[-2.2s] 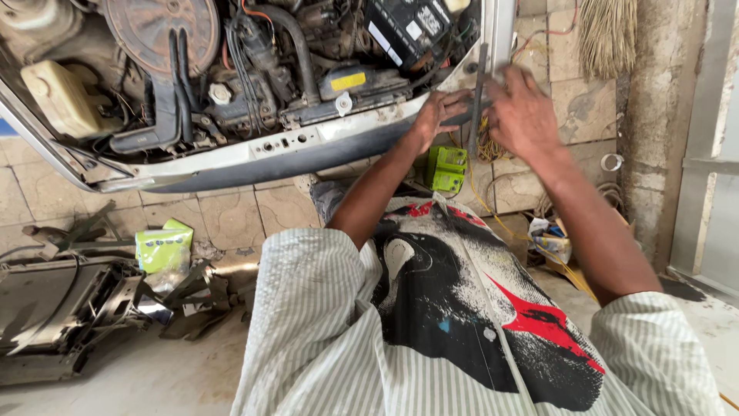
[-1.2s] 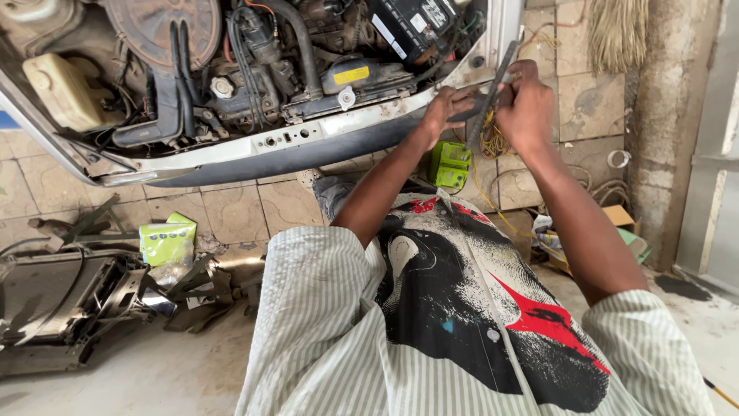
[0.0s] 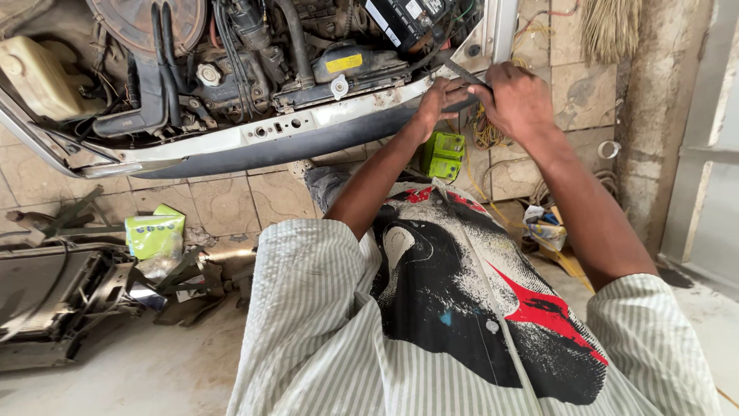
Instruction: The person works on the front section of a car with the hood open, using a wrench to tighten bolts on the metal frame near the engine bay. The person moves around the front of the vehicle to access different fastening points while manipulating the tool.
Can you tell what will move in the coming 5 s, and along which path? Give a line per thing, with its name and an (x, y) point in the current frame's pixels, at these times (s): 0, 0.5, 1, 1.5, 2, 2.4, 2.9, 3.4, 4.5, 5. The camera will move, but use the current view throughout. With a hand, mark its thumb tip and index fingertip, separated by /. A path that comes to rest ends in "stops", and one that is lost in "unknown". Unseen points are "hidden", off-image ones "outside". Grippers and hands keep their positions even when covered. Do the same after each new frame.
T-handle socket wrench: (480, 84) (478, 67) (484, 53) (481, 88) (406, 176) (367, 179) (341, 157) (335, 157) (317, 170) (301, 176)
left hand: (449, 67)/(474, 72) (485, 50)/(466, 44) (500, 43)/(478, 31) (470, 85)/(473, 67) (393, 138)/(405, 143) (365, 158)/(368, 150) (323, 137)/(348, 136) (310, 136)/(339, 133) (290, 140)/(333, 146) (281, 135)/(321, 148)
right hand: (473, 88)/(498, 80) (484, 77)/(473, 73) (485, 71)/(477, 82) (483, 106)/(488, 106) (406, 204)/(410, 194) (373, 216)/(378, 203) (349, 189)/(351, 175) (341, 177)/(346, 166) (330, 185)/(325, 157) (308, 181)/(317, 160)

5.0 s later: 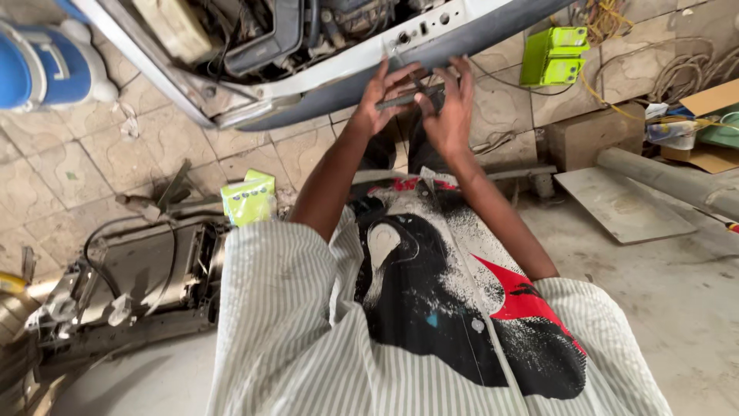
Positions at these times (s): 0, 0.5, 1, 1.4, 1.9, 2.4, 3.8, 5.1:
T-handle socket wrench: (412, 92) (421, 78) (424, 87) (429, 85) (428, 88) (427, 89) (426, 87) (422, 83)
right hand: (419, 98)/(435, 67) (425, 87)/(432, 62) (421, 103)/(440, 82) (433, 101)/(457, 78) (433, 104)/(456, 88) (437, 108)/(454, 86) (426, 116)/(419, 102) (427, 97)/(447, 76)

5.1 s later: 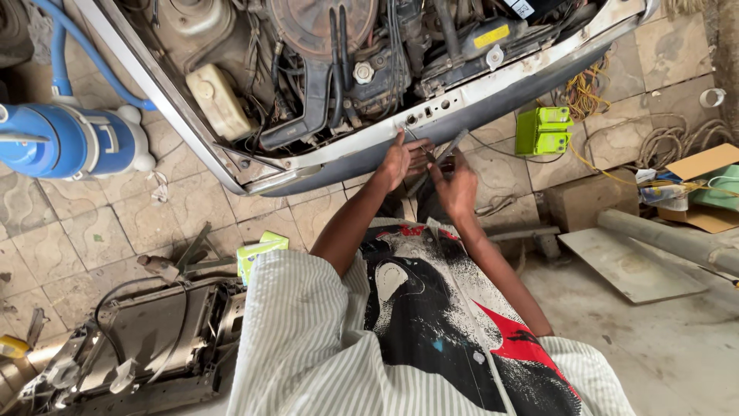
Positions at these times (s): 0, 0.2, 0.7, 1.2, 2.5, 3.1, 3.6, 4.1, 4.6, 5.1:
T-handle socket wrench: (428, 155) (428, 151) (430, 156) (448, 160) (442, 155) (447, 163) (441, 159) (445, 171) (445, 166) (447, 163)
left hand: (401, 121)/(439, 134) (403, 117)/(439, 133) (403, 120)/(438, 135) (432, 130)/(465, 146) (425, 126)/(456, 142) (426, 129)/(459, 142) (414, 130)/(453, 140) stops
right hand: (434, 167)/(451, 149) (439, 176)/(428, 155) (439, 173)/(428, 158) (458, 182)/(462, 177) (455, 180)/(449, 164) (472, 153)/(500, 169) (442, 166)/(446, 146) (449, 182)/(471, 164) (454, 176)/(476, 167) (463, 166)/(492, 152)

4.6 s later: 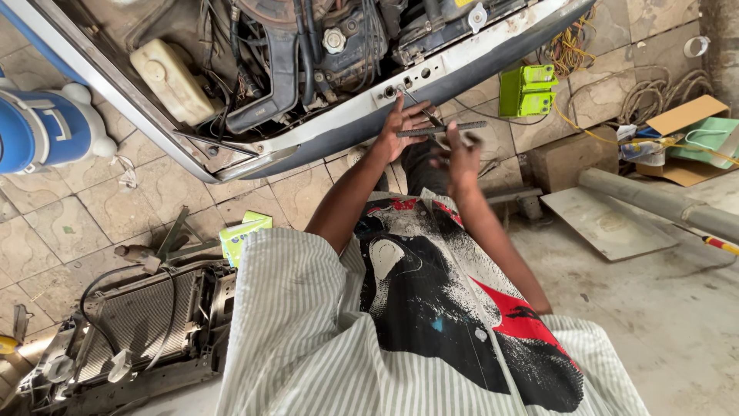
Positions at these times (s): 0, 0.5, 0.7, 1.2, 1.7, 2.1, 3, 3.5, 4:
right hand: (441, 129)/(464, 119) (451, 118)/(481, 100) (473, 113)/(502, 117) (444, 137)/(443, 113) (439, 135)/(431, 109) (441, 126)/(450, 115) (445, 149)/(425, 112) (450, 129)/(484, 126) (442, 129)/(482, 121)

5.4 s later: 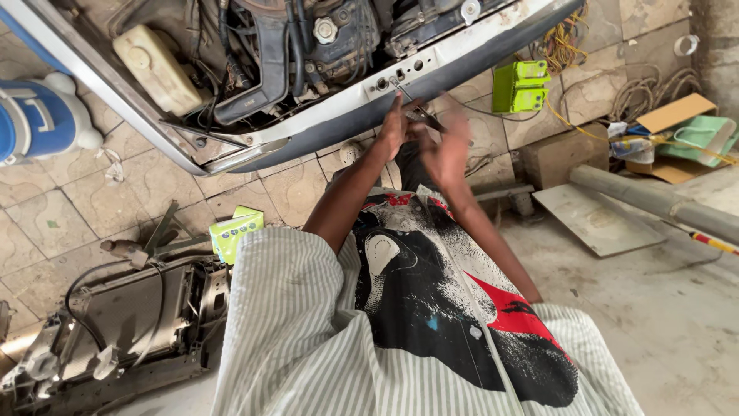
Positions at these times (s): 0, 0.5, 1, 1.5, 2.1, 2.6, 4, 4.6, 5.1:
T-handle socket wrench: (427, 117) (431, 121) (423, 115) (423, 113) (419, 116) (418, 120) (392, 95) (392, 103) (393, 103)
left hand: (401, 79)/(431, 91) (403, 82)/(432, 92) (393, 75)/(424, 83) (392, 74)/(426, 79) (394, 79)/(423, 85) (401, 88)/(427, 93) (377, 54)/(401, 72) (375, 60)/(400, 78) (378, 54)/(406, 76)
right hand: (429, 125)/(458, 94) (443, 121)/(460, 91) (446, 116)/(453, 118) (438, 127)/(459, 106) (429, 130)/(425, 115) (427, 137)/(427, 119) (391, 101)/(384, 96) (391, 101)/(379, 98) (391, 95)/(381, 96)

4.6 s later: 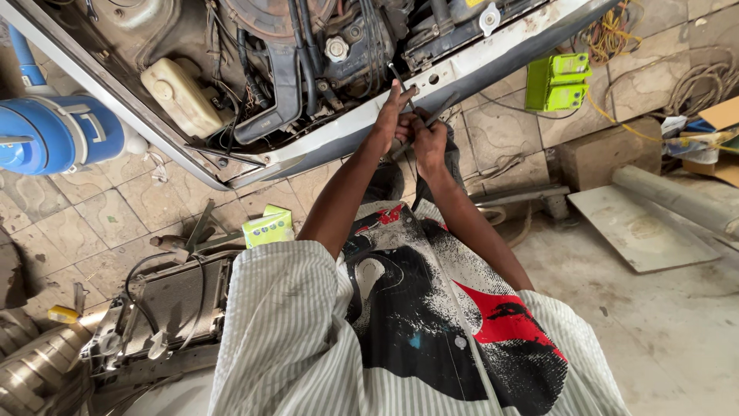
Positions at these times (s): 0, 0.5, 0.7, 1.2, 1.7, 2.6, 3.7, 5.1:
T-handle socket wrench: (413, 111) (414, 111) (410, 105) (401, 105) (405, 108) (404, 104) (398, 103) (387, 114)
left hand: (396, 70)/(422, 83) (398, 65)/(428, 81) (396, 60)/(424, 76) (382, 57)/(419, 72) (381, 54)/(426, 78) (379, 49)/(418, 78) (380, 49)/(413, 77) (365, 56)/(394, 76)
right hand: (412, 110)/(400, 107) (412, 104)/(402, 106) (412, 90)/(401, 93) (400, 120)/(396, 115) (408, 107)/(437, 97) (412, 120)/(441, 108) (396, 138)/(402, 113) (385, 124)/(387, 130)

